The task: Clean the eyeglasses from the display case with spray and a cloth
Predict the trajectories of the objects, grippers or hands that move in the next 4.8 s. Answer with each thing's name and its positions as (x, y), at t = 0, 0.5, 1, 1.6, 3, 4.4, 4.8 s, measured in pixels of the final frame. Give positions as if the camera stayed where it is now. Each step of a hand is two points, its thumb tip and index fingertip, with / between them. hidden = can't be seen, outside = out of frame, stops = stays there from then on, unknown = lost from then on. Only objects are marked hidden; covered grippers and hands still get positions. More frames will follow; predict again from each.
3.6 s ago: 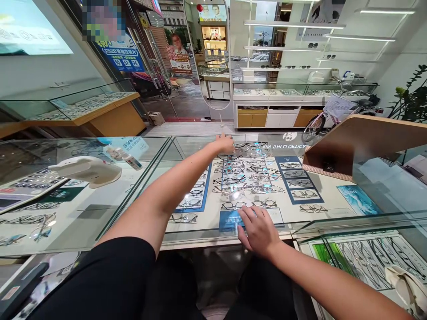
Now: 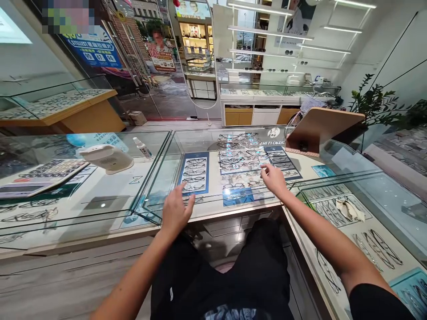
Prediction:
left hand: (193, 194)/(188, 183) (199, 198)/(200, 188) stops
right hand: (262, 171)/(259, 169) (263, 163)/(261, 164) (262, 158)/(260, 160) (245, 161)/(246, 160) (231, 162)/(229, 160) (259, 159)/(258, 158) (259, 158)/(257, 156)

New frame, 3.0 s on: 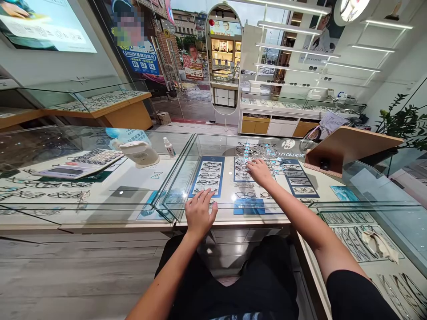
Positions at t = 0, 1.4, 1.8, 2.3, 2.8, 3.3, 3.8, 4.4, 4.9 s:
thin metal-framed eyeglasses: hidden (277, 166) (277, 166) (280, 169) (240, 150) (232, 149) (234, 147) (241, 154) (237, 150)
left hand: (214, 202)/(216, 193) (215, 202)/(215, 193) (215, 202)/(215, 193) (215, 202)/(215, 193) (238, 154)/(238, 159) (232, 146)/(232, 151) (233, 150)/(231, 153) (220, 145)/(216, 149) (232, 145)/(234, 147)
right hand: (248, 170)/(246, 168) (277, 171)/(275, 169) (276, 170)/(274, 168) (279, 170)/(277, 172) (243, 150)/(238, 149) (238, 151)/(229, 145) (240, 145)/(239, 148) (242, 152)/(246, 154) (243, 148)/(244, 150)

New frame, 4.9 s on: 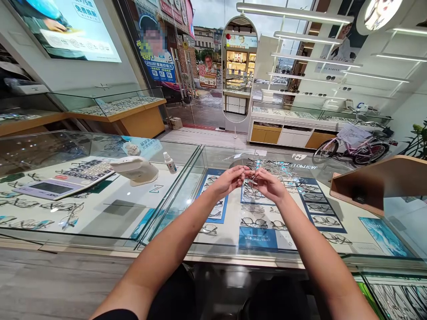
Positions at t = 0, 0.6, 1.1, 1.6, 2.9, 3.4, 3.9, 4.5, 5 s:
thin metal-framed eyeglasses: (251, 175) (265, 169) (269, 167) (260, 163) (253, 164) (260, 163) (276, 162) (425, 233) outside
small white spray bottle: (169, 163) (169, 163) (166, 159) (181, 153) (234, 169) (242, 174) (207, 157) (202, 161) (202, 161)
left hand: (244, 169)/(247, 170) (241, 167)/(241, 169) (182, 158)/(165, 153) (192, 152)/(189, 150) (240, 163)/(240, 172) (248, 170)/(245, 175) (211, 161)/(209, 156) (211, 164)/(190, 158) outside
right hand: (258, 174)/(259, 175) (270, 162)/(270, 163) (281, 159)/(280, 161) (264, 167)/(266, 167) (254, 172)/(255, 175) (261, 167)/(260, 169) (277, 167)/(275, 168) outside outside

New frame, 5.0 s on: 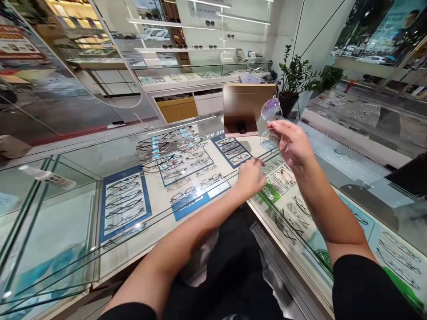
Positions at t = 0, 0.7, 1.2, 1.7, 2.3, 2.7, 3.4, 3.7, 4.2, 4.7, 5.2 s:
thin metal-framed eyeglasses: (271, 123) (241, 123) (139, 135) (90, 133) (96, 153) (89, 163) (85, 163) (85, 163) (91, 166) (88, 162) (86, 163)
beige cleaning cloth: hidden (226, 161) (123, 163) (79, 169) (83, 160) (79, 155) (84, 157) (84, 155) (92, 159) (83, 155) (82, 156)
left hand: (265, 174)/(267, 166) (228, 165)/(227, 159) (121, 167)/(130, 153) (60, 147)/(78, 151) (39, 146)/(58, 160) (44, 147)/(63, 157) (63, 152)/(85, 151) (72, 153)/(100, 159) (81, 156)/(99, 157) (84, 160)/(95, 153) (75, 164)/(95, 152)
right hand: (271, 122)/(272, 125) (244, 127)/(246, 129) (138, 139)/(150, 140) (90, 135)/(107, 137) (98, 152)/(113, 155) (87, 162)/(101, 165) (80, 167)/(98, 171) (78, 167)/(99, 170) (80, 172)/(92, 173) (81, 166)/(96, 170) (84, 165)/(101, 169)

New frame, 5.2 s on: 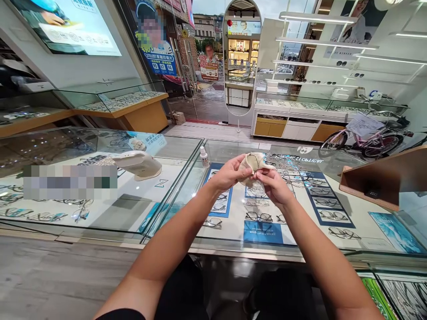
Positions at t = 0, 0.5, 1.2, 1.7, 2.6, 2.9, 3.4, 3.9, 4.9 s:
thin metal-framed eyeglasses: (254, 170) (254, 170) (261, 168) (268, 161) (265, 165) stops
beige cleaning cloth: (254, 164) (254, 166) (249, 166) (263, 182) (260, 182) (261, 180) (262, 182) (262, 181) (259, 177)
left hand: (254, 171)/(257, 161) (254, 169)/(256, 163) (243, 150)/(252, 154) (262, 170)/(267, 176) (263, 169)/(266, 173) (270, 181)/(268, 172) (267, 173)/(266, 175) (265, 169)/(266, 172) (261, 165)/(259, 174)
right hand: (256, 174)/(254, 177) (256, 174)/(253, 177) (268, 167)/(266, 170) (270, 162)/(268, 166) (265, 166)/(263, 169) stops

